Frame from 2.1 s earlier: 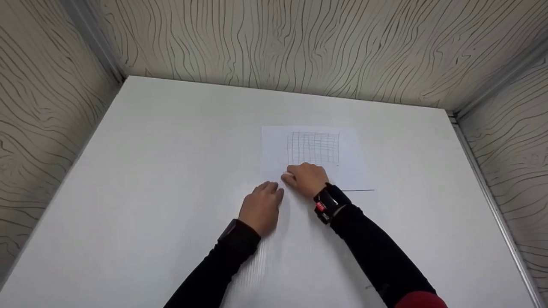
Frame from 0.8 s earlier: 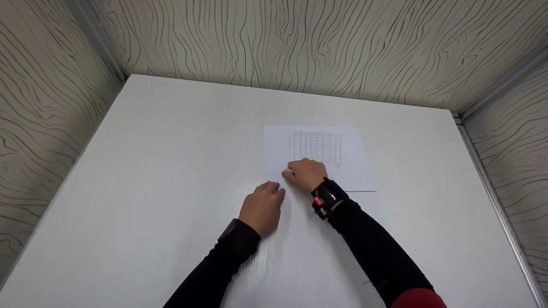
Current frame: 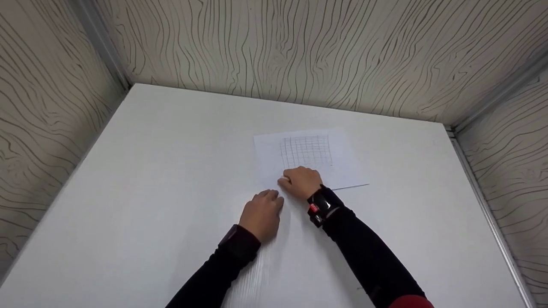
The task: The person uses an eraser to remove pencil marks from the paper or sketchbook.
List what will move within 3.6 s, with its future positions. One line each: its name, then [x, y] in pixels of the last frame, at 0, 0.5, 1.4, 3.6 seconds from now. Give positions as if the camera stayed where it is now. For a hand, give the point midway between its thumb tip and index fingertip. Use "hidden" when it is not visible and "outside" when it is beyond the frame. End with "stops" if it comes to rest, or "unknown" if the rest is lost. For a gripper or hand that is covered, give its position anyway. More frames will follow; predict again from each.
small white eraser: [285, 178] [310, 173] [293, 179] hidden
white paper sheet with pencil grid: [307, 160] [313, 178] stops
right hand: [294, 188] [315, 186] [300, 191] unknown

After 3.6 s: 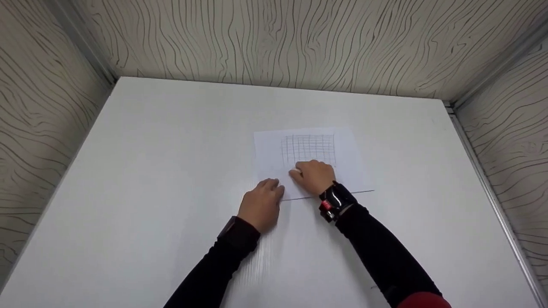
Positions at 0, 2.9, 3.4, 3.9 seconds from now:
small white eraser: hidden [329, 167] [323, 165] [318, 164]

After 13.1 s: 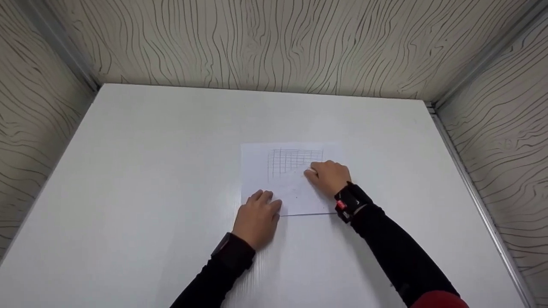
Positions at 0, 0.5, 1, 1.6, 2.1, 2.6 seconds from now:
small white eraser: [312, 170] [317, 171] [322, 171] [335, 173] [325, 179] [321, 189]
right hand: [320, 180] [326, 182] [330, 182] [337, 188] [333, 192] [331, 199]

